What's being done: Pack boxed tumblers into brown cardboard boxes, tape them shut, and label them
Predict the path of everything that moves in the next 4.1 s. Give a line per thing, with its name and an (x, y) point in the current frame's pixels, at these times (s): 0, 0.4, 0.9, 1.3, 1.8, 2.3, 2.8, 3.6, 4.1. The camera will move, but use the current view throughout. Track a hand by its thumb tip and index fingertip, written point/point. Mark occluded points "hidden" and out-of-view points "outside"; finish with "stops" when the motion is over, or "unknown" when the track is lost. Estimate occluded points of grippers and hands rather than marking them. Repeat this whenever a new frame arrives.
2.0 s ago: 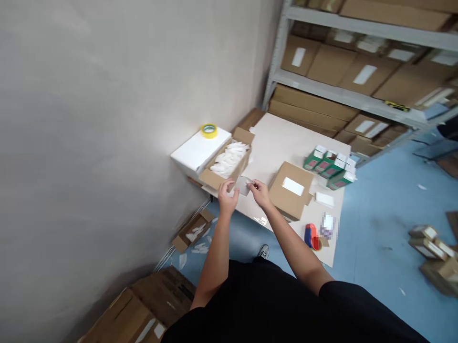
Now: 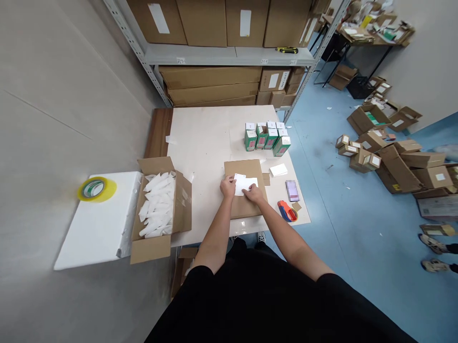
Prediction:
white adhesive label: (240, 185) (240, 185) (238, 185) (222, 186) hidden hidden hidden hidden hidden
taped brown cardboard box: (245, 189) (245, 189) (245, 189) (234, 189) (219, 191) (223, 185) (142, 284) outside outside
left hand: (235, 180)/(234, 177) (234, 180)/(226, 171) (238, 186)/(238, 177) (225, 195)/(224, 188) (216, 216)/(202, 199) (234, 219)/(207, 206) outside outside outside
right hand: (244, 190)/(249, 189) (241, 192)/(249, 188) (256, 192)/(261, 189) (249, 194)/(249, 187) (232, 200)/(236, 185) (247, 197)/(243, 179) (216, 285)/(185, 253) outside outside

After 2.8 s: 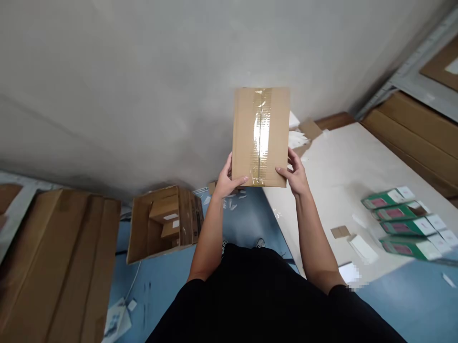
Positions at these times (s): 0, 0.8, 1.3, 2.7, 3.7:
taped brown cardboard box: (261, 137) (117, 205) (125, 227) (155, 240) (155, 240)
left hand: (247, 179)/(232, 153) (102, 240)/(93, 235) (113, 244)/(110, 250) (71, 251)/(63, 253) (224, 154)/(220, 144)
right hand: (277, 170)/(287, 148) (124, 210)/(121, 193) (121, 217)/(116, 212) (92, 225)/(90, 218) (251, 161)/(258, 151)

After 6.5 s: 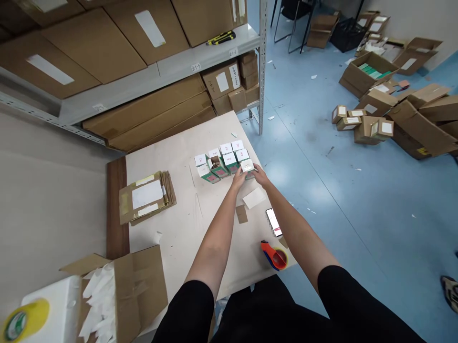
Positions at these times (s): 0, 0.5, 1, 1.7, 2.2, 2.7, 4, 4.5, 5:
green and white tumbler box: (248, 169) (243, 179) (221, 220) (202, 260) (204, 260) (204, 260) (204, 260) (204, 261) (201, 256)
orange and blue tape dispenser: (274, 255) (274, 255) (274, 255) (274, 255) (274, 254) (231, 253) outside stops
left hand: (246, 171)/(244, 164) (239, 183)/(238, 176) (212, 228)/(211, 222) (194, 271)/(187, 263) (231, 278)/(233, 266) (183, 310)/(181, 296) outside (201, 281)/(203, 273) unknown
right hand: (250, 171)/(249, 163) (247, 185)/(244, 175) (221, 229)/(222, 222) (222, 263)/(224, 249) (271, 262)/(275, 262) (232, 269)/(234, 266) (117, 322)/(103, 312) (205, 267)/(201, 251) (211, 279)/(203, 261)

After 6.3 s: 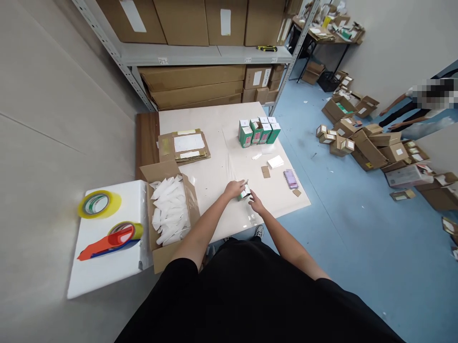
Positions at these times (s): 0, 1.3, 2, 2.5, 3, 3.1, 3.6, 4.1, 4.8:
pink tumbler: hidden (244, 191) (243, 190) (242, 190) (252, 172) (256, 166) (259, 170) (257, 166) (252, 161)
left hand: (245, 188)/(244, 183) (245, 199)/(241, 186) (246, 198)/(242, 185) (244, 199)/(241, 187) (246, 201)/(235, 180) (242, 195)/(232, 176) (267, 163)/(234, 126) (262, 155)/(224, 123) (259, 151)/(224, 121)
right hand: (249, 203)/(249, 189) (251, 191)/(252, 186) (250, 188)/(247, 186) (241, 197)/(244, 190) (253, 165)/(257, 157) (258, 156)/(261, 148) (262, 157)/(260, 144) (259, 179)/(258, 146) (253, 179)/(259, 146)

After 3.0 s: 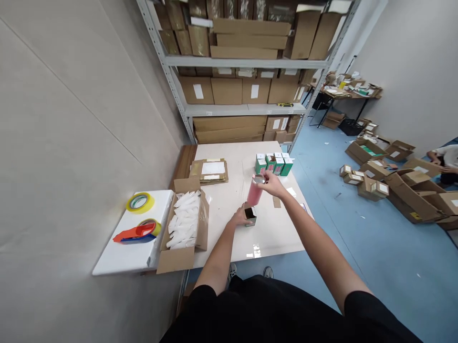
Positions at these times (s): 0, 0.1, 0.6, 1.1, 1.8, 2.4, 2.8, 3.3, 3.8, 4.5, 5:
pink tumbler: (255, 191) (258, 184) (256, 186) (257, 184) (253, 179) (254, 178) (256, 179) (258, 177) (256, 176) (249, 189) (249, 204)
left hand: (251, 223)/(245, 202) (249, 216)/(242, 197) (263, 181)/(242, 152) (261, 175)/(236, 150) (258, 171)/(237, 149) (259, 171)/(236, 149) (262, 172)/(239, 151) (262, 171)/(242, 150) (260, 170)/(242, 150) (248, 181)/(251, 171) (247, 200)/(251, 191)
right hand: (257, 185)/(261, 180) (259, 176)/(264, 171) (258, 175)/(260, 166) (257, 194)/(261, 169) (252, 194)/(262, 169) (253, 193)/(264, 167) (253, 192)/(265, 166) (255, 190)/(264, 167) (252, 189)/(266, 166) (251, 204)/(255, 181) (257, 214)/(256, 217)

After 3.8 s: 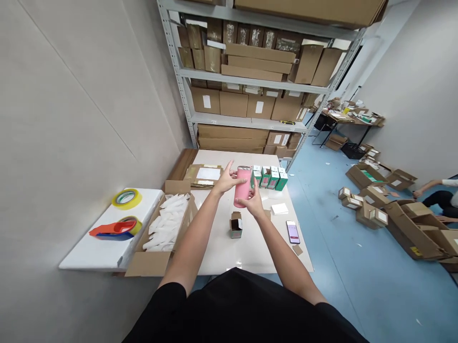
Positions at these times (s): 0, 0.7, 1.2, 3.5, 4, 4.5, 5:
pink tumbler: (243, 187) (235, 199) (234, 214) (237, 229) hidden hidden hidden
left hand: (246, 181)/(233, 159) (235, 191)/(240, 181) (233, 210)/(239, 202) (238, 233)/(241, 231) (233, 229)/(233, 223) (231, 237)/(235, 228) (233, 239)/(236, 232)
right hand: (236, 199)/(255, 178) (235, 215)/(244, 192) (244, 226)/(242, 229) unknown

